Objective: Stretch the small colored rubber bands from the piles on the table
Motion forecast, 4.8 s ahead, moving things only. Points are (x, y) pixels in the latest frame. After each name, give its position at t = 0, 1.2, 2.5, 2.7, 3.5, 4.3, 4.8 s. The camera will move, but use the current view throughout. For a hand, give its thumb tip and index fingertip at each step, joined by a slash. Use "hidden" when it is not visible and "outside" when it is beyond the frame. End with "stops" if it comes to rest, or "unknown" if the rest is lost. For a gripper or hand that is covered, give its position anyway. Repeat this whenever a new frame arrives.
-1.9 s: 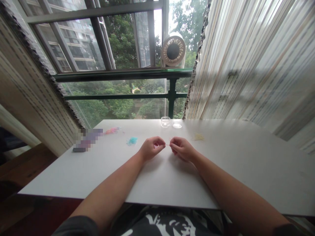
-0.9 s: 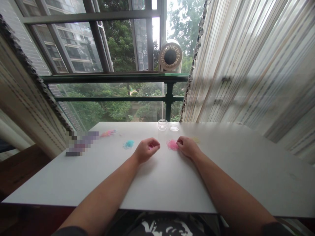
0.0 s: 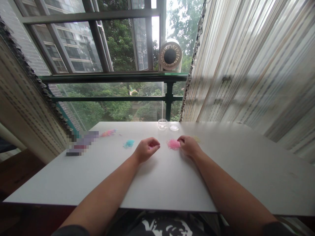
small purple rubber band: hidden hidden hidden hidden hidden (126, 131) (166, 137)
left hand: (160, 147)/(159, 146) (115, 136)/(119, 134) (118, 137)/(119, 137) (114, 137)/(117, 136) (121, 135)/(121, 134) (126, 130)/(126, 131) (165, 141)/(164, 138)
right hand: (180, 141)/(177, 142) (165, 157)/(165, 159) (165, 157)/(164, 159) (165, 157)/(164, 160) (164, 158)/(164, 160) (164, 158)/(163, 160) (164, 154)/(163, 152)

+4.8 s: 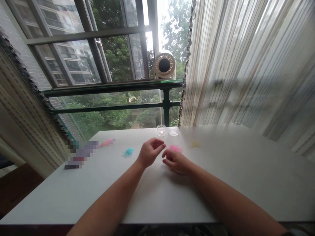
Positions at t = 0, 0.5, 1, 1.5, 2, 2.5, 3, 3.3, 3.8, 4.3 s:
small purple rubber band: (165, 144) (164, 154) (165, 155) (164, 154) (164, 154) (165, 155) (164, 153) (161, 152) (149, 149) (150, 150)
left hand: (165, 148)/(163, 145) (164, 155)/(163, 154) (165, 157)/(165, 155) (163, 156)/(163, 154) (162, 155)/(162, 153) (164, 158)/(164, 157) (161, 155)/(163, 154) (159, 154)/(161, 153) (148, 150)/(149, 149) (149, 151)/(151, 150)
right hand: (165, 161)/(163, 159) (165, 157)/(166, 156) (166, 156)/(168, 157) (167, 156)/(168, 157) (168, 155)/(169, 156) (168, 155)/(169, 157) (168, 155)/(169, 157) (166, 157)/(167, 158) (166, 160)/(166, 161) (166, 160)/(166, 161)

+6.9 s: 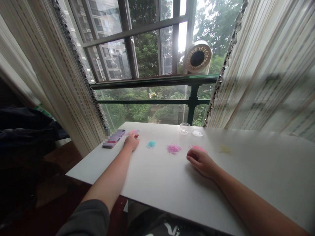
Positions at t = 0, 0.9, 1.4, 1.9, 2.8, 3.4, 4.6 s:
small purple rubber band: hidden (177, 145) (187, 151) (187, 152) (186, 153) (183, 152) (172, 145)
left hand: (138, 139)/(138, 136) (177, 145)/(177, 147) (187, 152)/(187, 155) (184, 152)/(185, 154) (184, 153)/(183, 154) (183, 153)/(183, 153) (171, 146)/(173, 145)
right hand: (188, 158)/(189, 160) (186, 158)/(186, 151) (188, 154)/(188, 152) (190, 155)/(191, 157) (190, 155)/(191, 157) (189, 156)/(185, 151) (188, 158)/(185, 154)

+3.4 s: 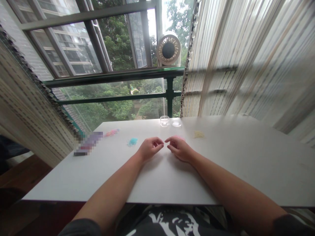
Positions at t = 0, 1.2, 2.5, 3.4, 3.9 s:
small purple rubber band: (163, 145) (153, 140) hidden hidden hidden
left hand: (163, 146)/(163, 145) (152, 141)/(154, 140) (151, 147)/(152, 145) (152, 149)/(155, 146) (154, 146)/(156, 141)

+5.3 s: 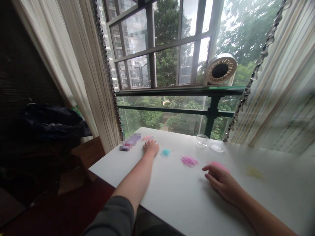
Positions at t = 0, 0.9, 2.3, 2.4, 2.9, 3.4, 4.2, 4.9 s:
small purple rubber band: hidden hidden hidden hidden hidden (188, 155) (201, 172) (202, 173)
left hand: (157, 144)/(156, 142) (159, 146)/(157, 143) (173, 149)/(172, 151) (173, 149)/(172, 150) (187, 155)/(189, 156) (187, 156)/(187, 155) (201, 174)/(199, 167) (201, 175)/(200, 170)

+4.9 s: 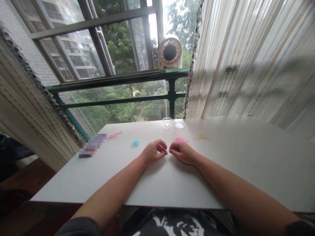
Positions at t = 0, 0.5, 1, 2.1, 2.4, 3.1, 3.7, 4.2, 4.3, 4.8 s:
small purple rubber band: (168, 151) (168, 153) (168, 151) (168, 151) (168, 152) (168, 151) (157, 142) (156, 140) (156, 140) hidden
left hand: (167, 153)/(166, 149) (167, 156)/(167, 152) (167, 151)/(167, 152) (166, 152)/(167, 153) (167, 153)/(167, 153) (166, 152)/(166, 152) (156, 143)/(157, 142) (155, 140)/(156, 139) (155, 140)/(156, 139) (156, 143)/(158, 143)

